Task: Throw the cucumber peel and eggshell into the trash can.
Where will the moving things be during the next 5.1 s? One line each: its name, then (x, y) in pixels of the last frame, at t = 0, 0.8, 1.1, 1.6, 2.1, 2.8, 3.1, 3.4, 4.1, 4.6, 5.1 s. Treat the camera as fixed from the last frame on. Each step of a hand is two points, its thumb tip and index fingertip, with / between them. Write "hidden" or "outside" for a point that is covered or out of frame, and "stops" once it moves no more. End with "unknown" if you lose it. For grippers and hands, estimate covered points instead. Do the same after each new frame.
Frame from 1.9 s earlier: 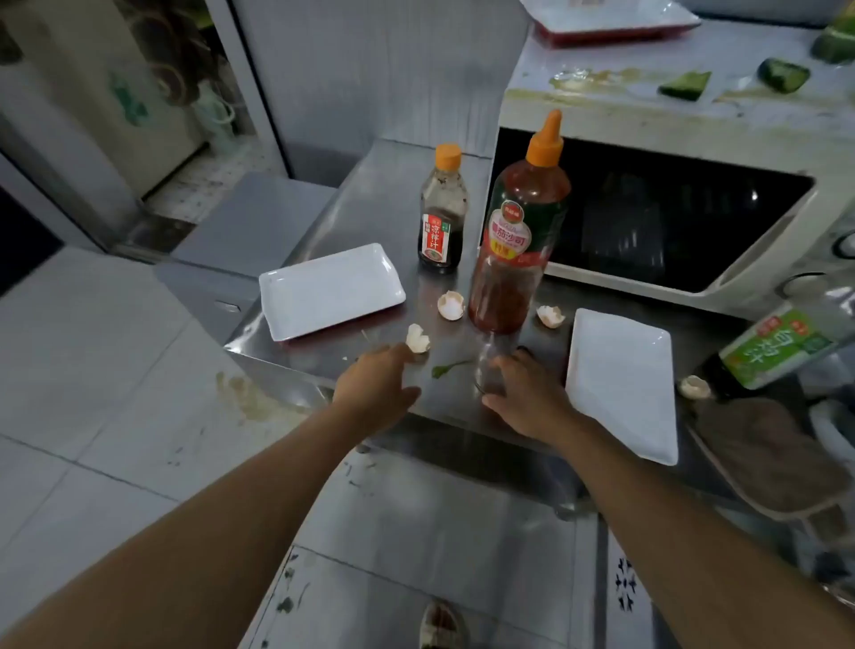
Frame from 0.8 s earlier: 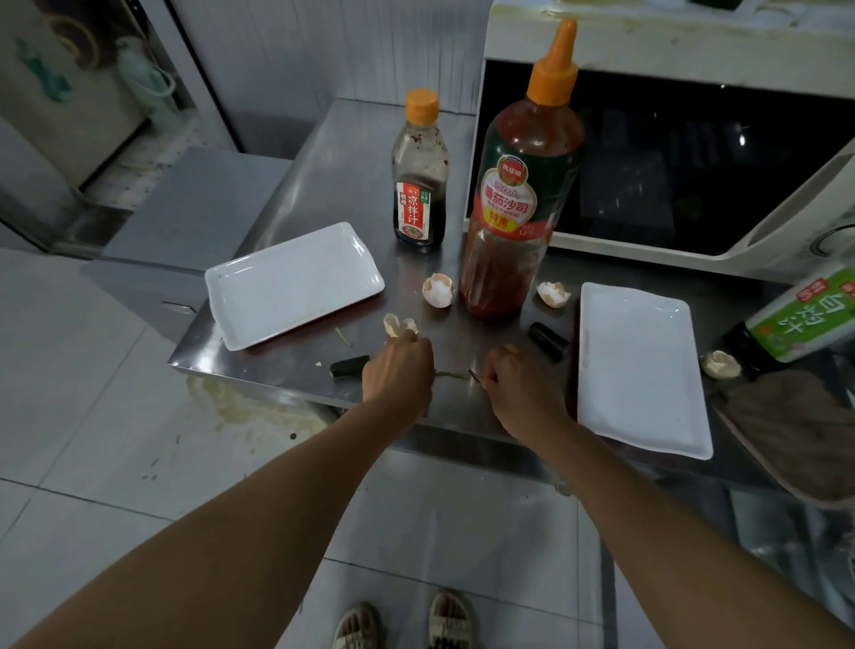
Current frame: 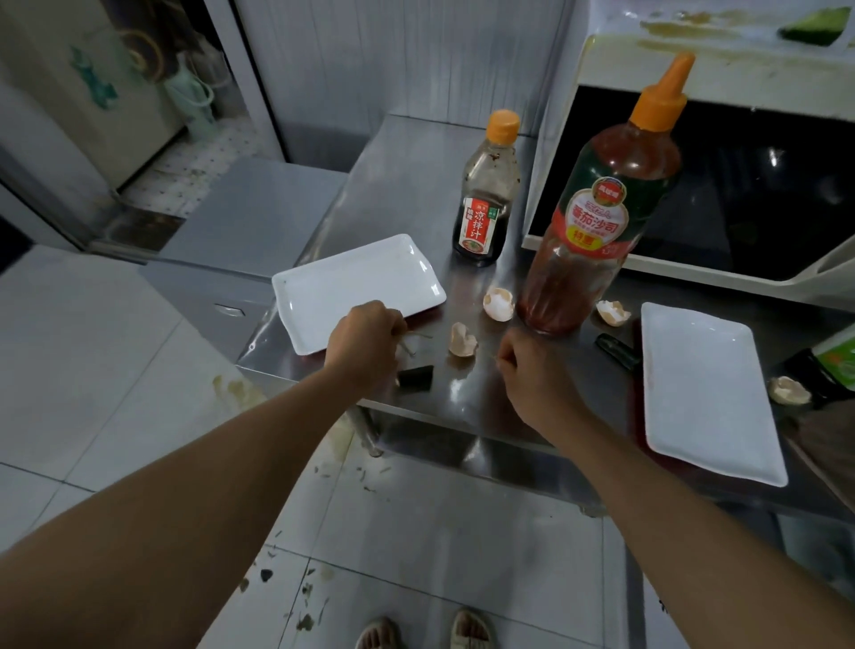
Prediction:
dark green cucumber chunk: (415, 379) (415, 379) (415, 379) (415, 379) (415, 379) (438, 370) (492, 362) (528, 355) (581, 342) (715, 283) outside
long dark cucumber piece: (619, 353) (619, 353) (619, 353) (619, 353) (619, 353) (619, 353) (621, 350) (622, 346) (679, 350) outside outside
thin green vegetable sliver: (406, 349) (421, 352) (423, 337) (423, 340) (417, 357) (450, 344) hidden hidden hidden hidden hidden
left hand: (398, 331)/(405, 324) (403, 344)/(406, 338) (399, 339)/(408, 336) (400, 331)/(414, 335) (423, 363)/(421, 343) (446, 383)/(443, 360) (499, 373)/(498, 347) (536, 364)/(535, 339) (587, 355)/(591, 336) (719, 294)/(718, 263) outside
right hand: (504, 352)/(504, 361) (500, 356)/(500, 360) (500, 352)/(499, 358) (480, 328)/(475, 327) (501, 338)/(495, 322) (565, 374)/(568, 351) (614, 357)/(628, 327) (618, 348)/(627, 326) (677, 360)/(669, 347) (847, 308)/(840, 273) outside

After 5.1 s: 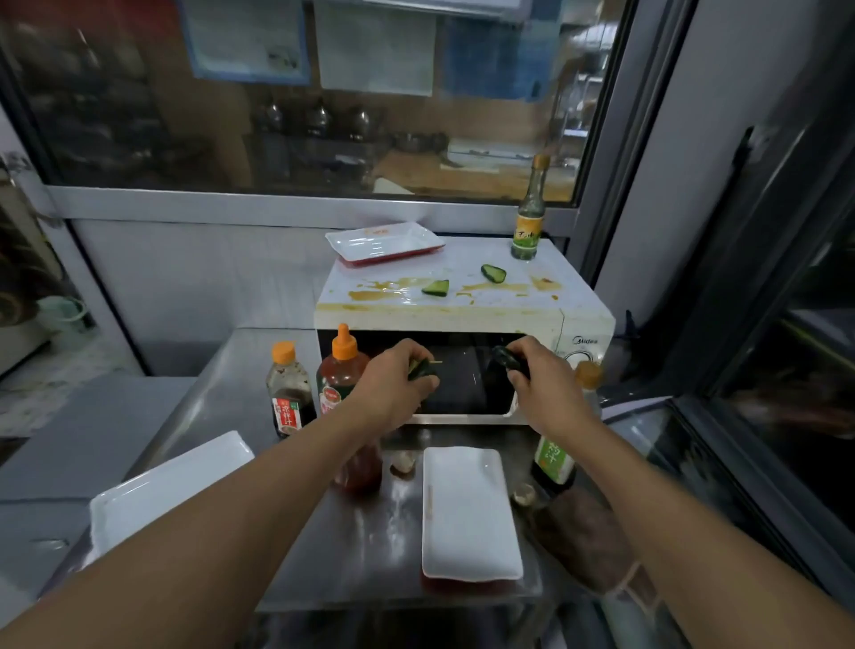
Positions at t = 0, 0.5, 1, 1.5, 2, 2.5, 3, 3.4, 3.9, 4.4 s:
dark green cucumber chunk: (421, 369) (425, 304) (428, 273) (436, 279) (441, 284) (435, 268) (435, 266) (440, 265) (462, 269) (503, 396)
long dark cucumber piece: (509, 359) (513, 305) (510, 277) (510, 271) (510, 268) (487, 266) (484, 266) (492, 255) (523, 266) (584, 434)
green cucumber wedge: (436, 288) (436, 288) (436, 288) (436, 288) (448, 288) (442, 273) (441, 270) (447, 269) (470, 276) (553, 505)
left hand: (436, 374)/(431, 357) (433, 304)/(437, 291) (432, 283)/(440, 269) (437, 286)/(448, 275) (442, 289)/(454, 275) (438, 274)/(445, 260) (438, 272)/(445, 259) (443, 270)/(449, 257) (468, 278)/(475, 263) (511, 407)/(532, 390)
right hand: (511, 367)/(508, 347) (515, 311)/(513, 295) (511, 282)/(510, 269) (512, 276)/(509, 264) (511, 274)/(511, 262) (494, 269)/(491, 262) (492, 274)/(485, 261) (497, 259)/(488, 248) (529, 275)/(518, 258) (590, 455)/(584, 415)

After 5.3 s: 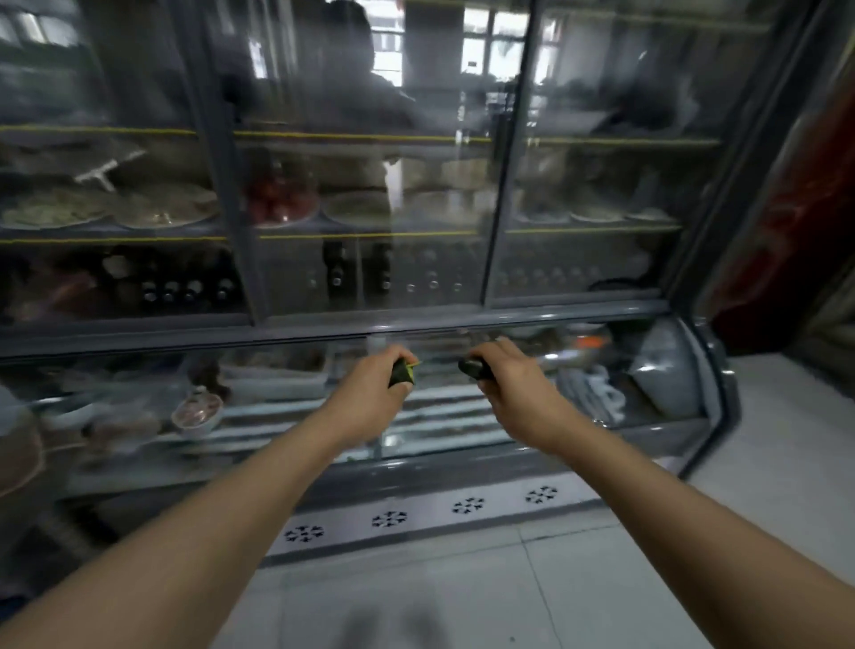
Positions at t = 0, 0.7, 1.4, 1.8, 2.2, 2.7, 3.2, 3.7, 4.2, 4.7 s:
dark green cucumber chunk: (401, 372) outside outside outside outside outside outside (818, 266) (772, 277) (747, 313)
long dark cucumber piece: (474, 368) outside outside outside outside outside outside (832, 258) (769, 268) (731, 303)
green cucumber wedge: (410, 373) outside outside outside outside outside hidden hidden hidden hidden
left hand: (427, 378)/(434, 360) outside outside outside outside outside outside (823, 266)/(815, 263) (777, 277)/(767, 275) (748, 312)/(740, 311)
right hand: (501, 377)/(483, 356) outside outside outside outside outside outside (838, 258)/(827, 257) (773, 268)/(763, 267) (734, 302)/(725, 303)

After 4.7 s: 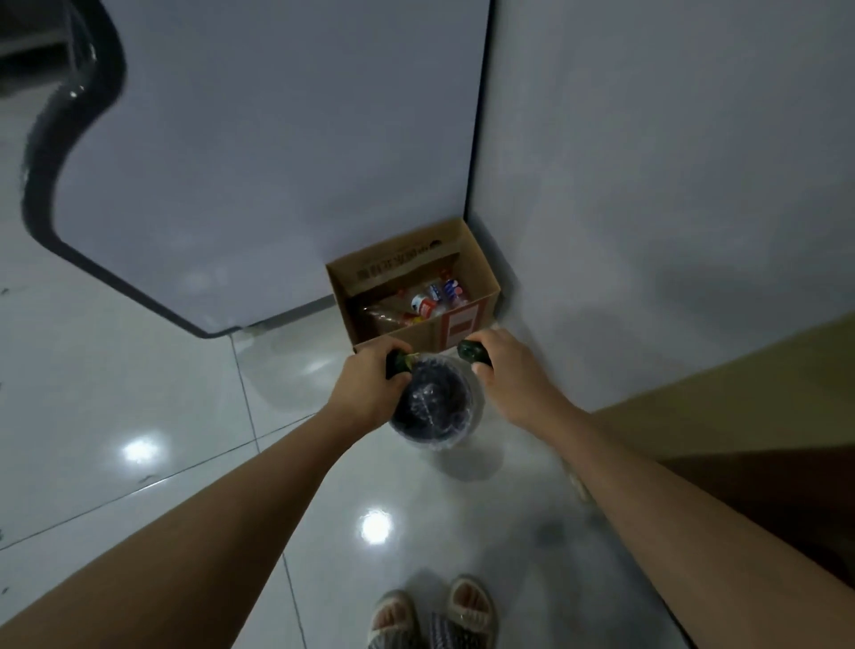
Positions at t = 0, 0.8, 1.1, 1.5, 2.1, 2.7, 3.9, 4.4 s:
dark green cucumber chunk: (398, 363) (410, 393) (411, 391) hidden hidden hidden hidden hidden
long dark cucumber piece: (473, 352) (436, 388) (433, 389) hidden hidden hidden hidden hidden
left hand: (407, 370)/(411, 348) (414, 398)/(413, 382) (413, 396)/(412, 382) (413, 401)/(409, 376) (376, 372)/(370, 342) (98, 302)/(78, 218) unknown
right hand: (474, 357)/(468, 334) (434, 391)/(434, 380) (433, 395)/(432, 384) (433, 405)/(434, 379) (410, 391)/(405, 353) (242, 326)/(217, 245) unknown

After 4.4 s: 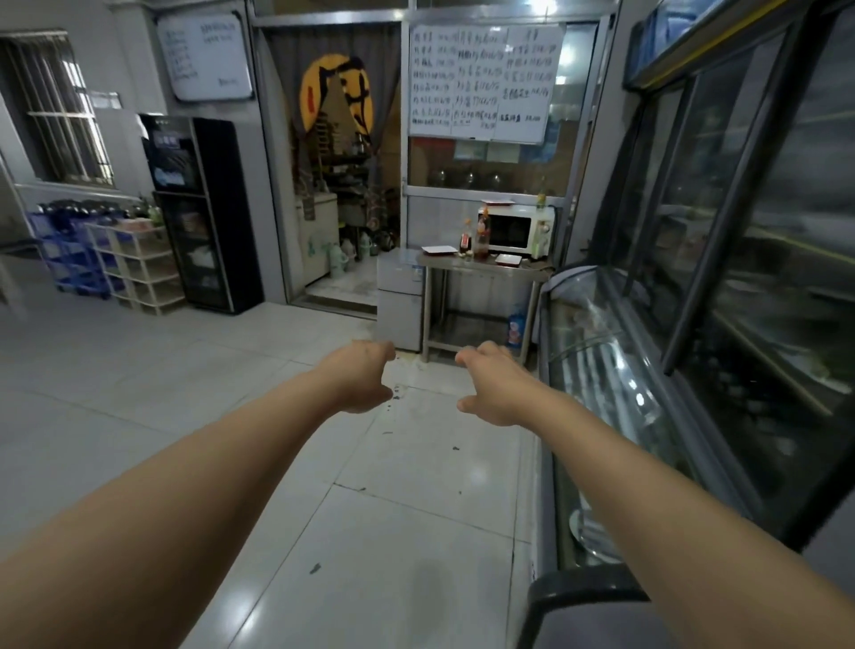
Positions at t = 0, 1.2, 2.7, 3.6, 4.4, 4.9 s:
left hand: (390, 387)/(391, 350) (422, 258)/(426, 246) (463, 228)/(463, 222) (462, 237)/(460, 233) (466, 257)/(462, 252) (466, 259)/(461, 256)
right hand: (456, 398)/(457, 353) (445, 260)/(451, 245) (483, 225)/(488, 218) (481, 234)/(485, 229) (481, 249)/(483, 246) (482, 252)/(484, 249)

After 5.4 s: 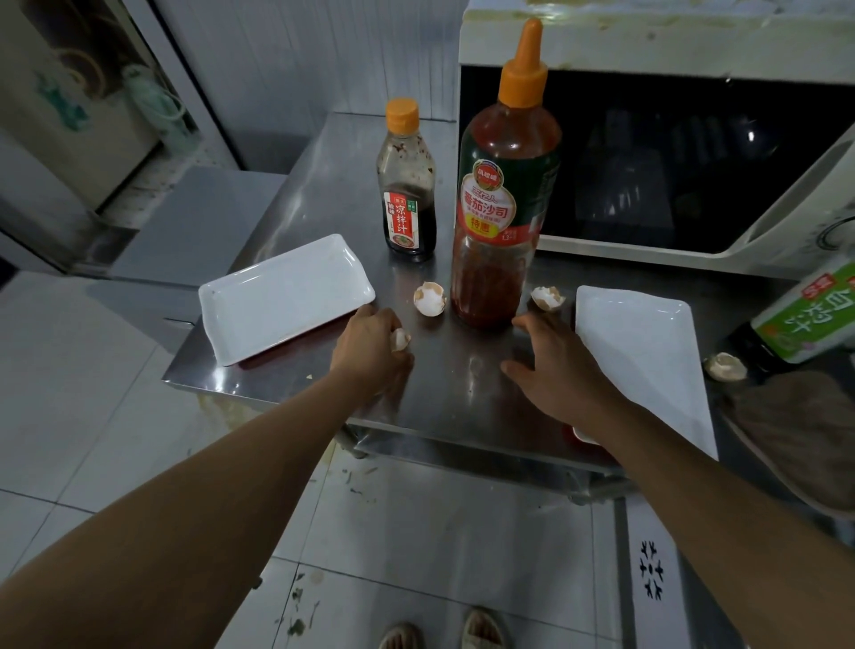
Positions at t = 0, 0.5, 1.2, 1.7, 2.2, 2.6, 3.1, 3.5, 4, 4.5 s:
jagged broken eggshell: (401, 340) (416, 311) (434, 294) (435, 295) (434, 298) (431, 303) (430, 318) (508, 333) (613, 335) (629, 335)
small cracked eggshell half: (546, 297) (546, 297) (546, 297) (546, 297) (546, 298) (539, 298) (566, 302) (693, 346) (736, 353) (713, 359)
left hand: (408, 351)/(397, 334) (424, 321)/(418, 299) (440, 306)/(433, 281) (444, 308)/(437, 275) (445, 317)/(437, 280) (443, 323)/(434, 286) (441, 343)/(437, 299) (526, 355)/(526, 320) (623, 363)/(620, 315) (637, 360)/(634, 311)
right hand: (498, 359)/(508, 315) (514, 349)/(528, 302) (535, 331)/(547, 294) (542, 329)/(554, 292) (537, 313)/(555, 272) (529, 303)/(546, 273) (568, 312)/(576, 284) (694, 355)/(707, 327) (738, 363)/(747, 340) (710, 369)/(722, 340)

